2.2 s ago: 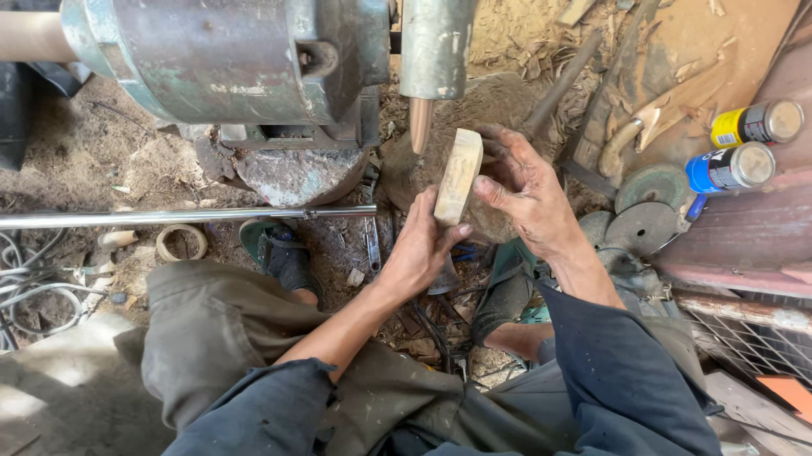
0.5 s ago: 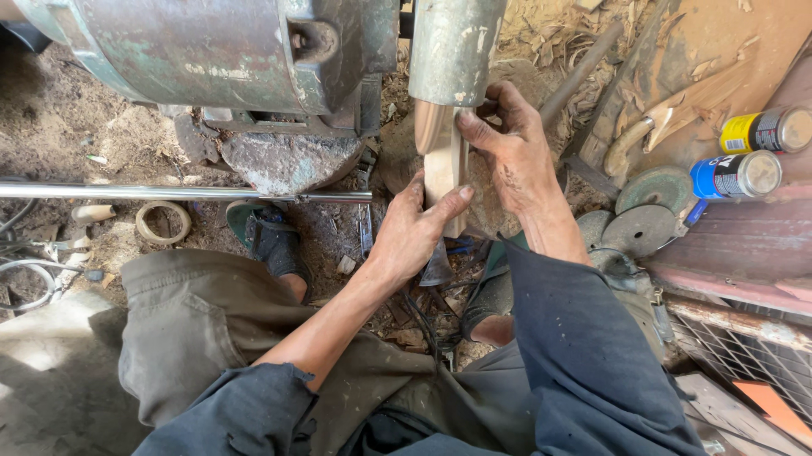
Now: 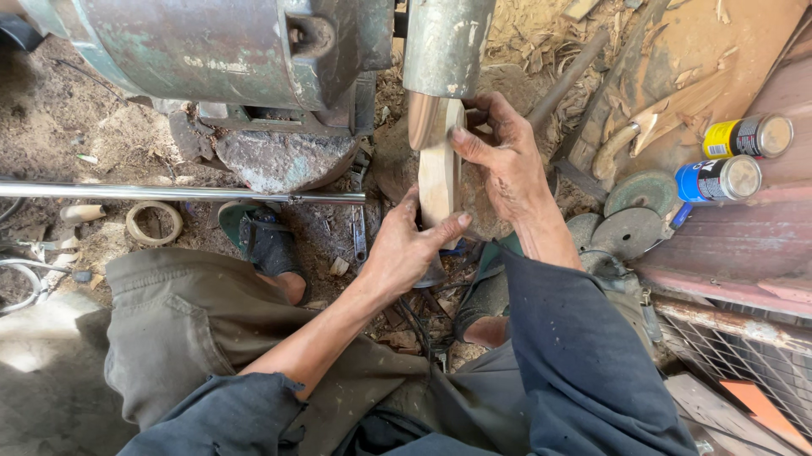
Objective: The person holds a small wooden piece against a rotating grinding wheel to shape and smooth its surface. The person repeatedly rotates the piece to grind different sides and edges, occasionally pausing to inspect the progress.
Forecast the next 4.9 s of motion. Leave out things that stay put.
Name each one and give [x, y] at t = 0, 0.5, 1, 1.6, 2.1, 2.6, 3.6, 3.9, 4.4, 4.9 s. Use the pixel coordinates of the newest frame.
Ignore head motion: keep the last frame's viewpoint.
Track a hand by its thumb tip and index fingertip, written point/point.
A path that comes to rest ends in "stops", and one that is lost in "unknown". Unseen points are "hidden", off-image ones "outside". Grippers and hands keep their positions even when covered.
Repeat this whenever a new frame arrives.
curved wooden handle piece: [439, 171] [438, 165] [441, 158] [434, 169] [447, 167] [439, 151] [446, 128] [448, 132] [445, 131] [437, 158]
left hand: [465, 219]/[432, 190] [462, 196]/[447, 177] [465, 182]/[438, 164] [461, 210]/[440, 186] [466, 230]/[436, 186] [459, 209]/[459, 196] [464, 150]/[461, 148] [465, 146]/[461, 145] [460, 168]/[456, 163] [456, 211]/[453, 206]
right hand: [454, 135]/[456, 106] [458, 112]/[463, 92] [464, 102]/[469, 80] [453, 130]/[456, 106] [456, 188]/[471, 99] [446, 121]/[458, 60] [477, 71]/[477, 23] [483, 72]/[485, 22] [463, 87]/[479, 26] [443, 134]/[471, 73]

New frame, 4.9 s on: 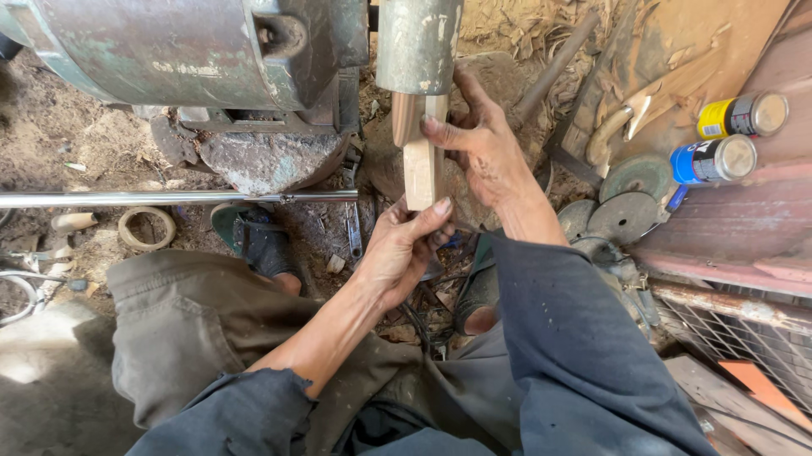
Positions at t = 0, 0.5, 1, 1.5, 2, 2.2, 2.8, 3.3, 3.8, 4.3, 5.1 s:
curved wooden handle piece: [424, 152] [425, 139] [430, 128] [432, 128] [429, 129] [429, 132] [419, 157] [451, 194] [443, 177] [423, 160] [430, 159]
left hand: [444, 205]/[442, 200] [444, 189]/[437, 181] [448, 162]/[444, 158] [451, 148]/[444, 146] [450, 153]/[443, 150] [448, 164]/[441, 157] [430, 193]/[435, 196] [454, 260]/[433, 231] [415, 216]/[401, 176] [417, 198]/[396, 163] [450, 206]/[431, 177]
right hand: [426, 128]/[455, 64] [429, 104]/[456, 41] [454, 77]/[471, 26] [461, 66]/[468, 14] [458, 75]/[479, 11] [448, 86]/[472, 17] [421, 132]/[448, 61] [482, 178]/[473, 127] [484, 179]/[477, 135] [456, 161]/[449, 125] [455, 146]/[440, 120]

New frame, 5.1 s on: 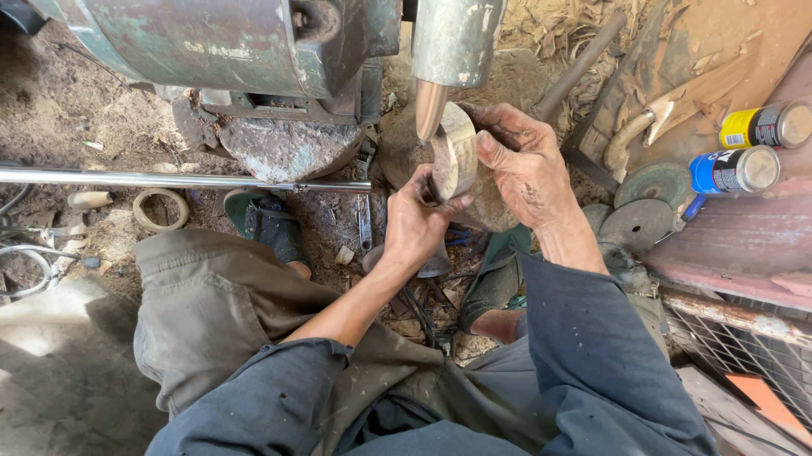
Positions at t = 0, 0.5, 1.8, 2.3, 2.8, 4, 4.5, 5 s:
curved wooden handle piece: [453, 152] [455, 157] [456, 154] [457, 163] [460, 173] [456, 161] [454, 153] [453, 165]
left hand: [468, 201]/[450, 171] [481, 211]/[468, 185] [466, 208]/[446, 168] [482, 220]/[470, 190] [482, 217]/[474, 204] [420, 198]/[413, 153] [452, 204]/[430, 164] [467, 213]/[461, 192]
right hand: [482, 138]/[468, 112] [474, 126]/[461, 107] [481, 143]/[479, 107] [471, 124]/[469, 89] [468, 115]/[465, 88] [509, 161]/[503, 126] [487, 144]/[480, 116] [468, 127]/[469, 107]

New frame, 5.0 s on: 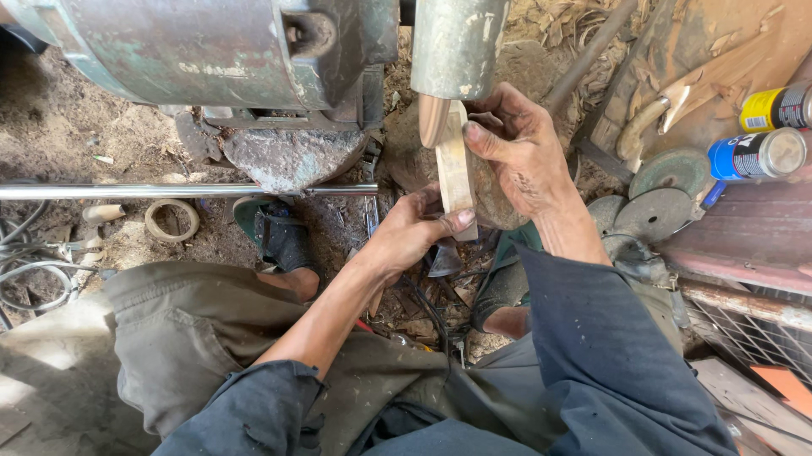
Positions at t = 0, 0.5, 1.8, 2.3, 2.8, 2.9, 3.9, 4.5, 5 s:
curved wooden handle piece: [454, 168] [458, 173] [478, 198] [465, 201] [488, 141] [478, 127] [460, 128] [449, 134] [445, 140]
left hand: [471, 218]/[465, 195] [477, 218]/[475, 205] [424, 224]/[419, 183] [440, 194]/[456, 194] [467, 204]/[446, 170] [458, 193]/[432, 160] [444, 175]/[429, 156] [436, 181]/[421, 161] [436, 189]/[414, 167]
right hand: [468, 131]/[469, 108] [467, 115]/[467, 75] [511, 177]/[509, 146] [502, 200]/[485, 188] [498, 149]/[506, 100] [495, 141]/[498, 97] [478, 112]/[480, 85] [472, 117]/[468, 92] [466, 123]/[460, 99]

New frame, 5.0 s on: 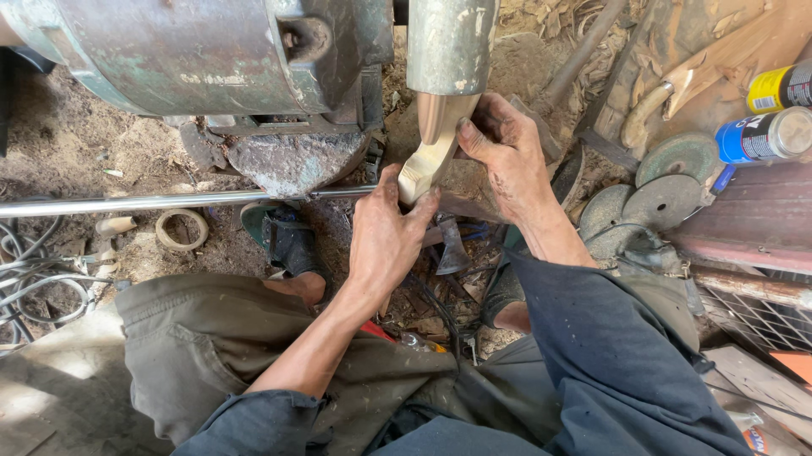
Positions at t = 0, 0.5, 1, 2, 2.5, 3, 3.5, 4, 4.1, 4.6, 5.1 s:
curved wooden handle piece: [440, 142] [432, 146] [456, 169] [455, 136] [451, 144] [445, 150] [439, 153] [438, 158] [437, 161] [461, 138] [455, 139]
left hand: [433, 192]/[411, 170] [424, 202]/[398, 184] [440, 216]/[435, 200] [422, 155]/[440, 144] [417, 158]/[436, 150] [414, 165]/[430, 157] [407, 174]/[423, 166] [403, 188]/[420, 179] [402, 192]/[419, 182] [424, 176]/[434, 166] [423, 151]/[437, 147]
right hand: [459, 124]/[454, 100] [449, 139]/[442, 116] [468, 163]/[461, 129] [491, 88]/[470, 67] [482, 96]/[470, 69] [475, 104]/[468, 76] [468, 113]/[459, 89] [463, 131]/[457, 119] [462, 134]/[455, 121] [490, 127]/[473, 99] [486, 97]/[468, 72]

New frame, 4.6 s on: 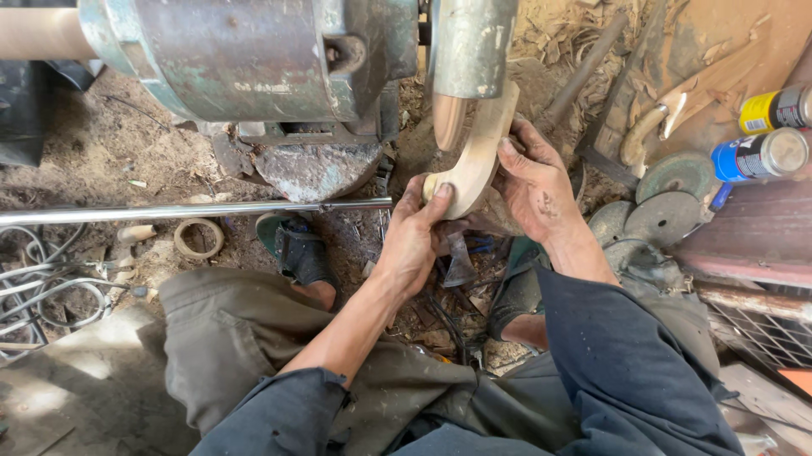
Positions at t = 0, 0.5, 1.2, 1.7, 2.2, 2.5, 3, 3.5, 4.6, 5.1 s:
curved wooden handle piece: [478, 152] [473, 153] [466, 161] [459, 168] [455, 172] [456, 172] [480, 186] [478, 233] [447, 166] [474, 164]
left hand: [443, 186]/[452, 178] [443, 163]/[456, 161] [435, 170]/[447, 169] [429, 186]/[440, 184] [421, 201]/[433, 196] [420, 206]/[431, 196] [435, 211]/[430, 195] [451, 193]/[456, 195] [425, 178]/[434, 171] [411, 172]/[423, 177]
right hand: [506, 142]/[490, 118] [503, 116]/[485, 93] [492, 127]/[480, 103] [481, 148]/[471, 123] [471, 167]/[464, 137] [469, 173]/[461, 143] [504, 208]/[496, 168] [494, 208]/[486, 161] [472, 157]/[487, 108] [501, 149]/[507, 115]

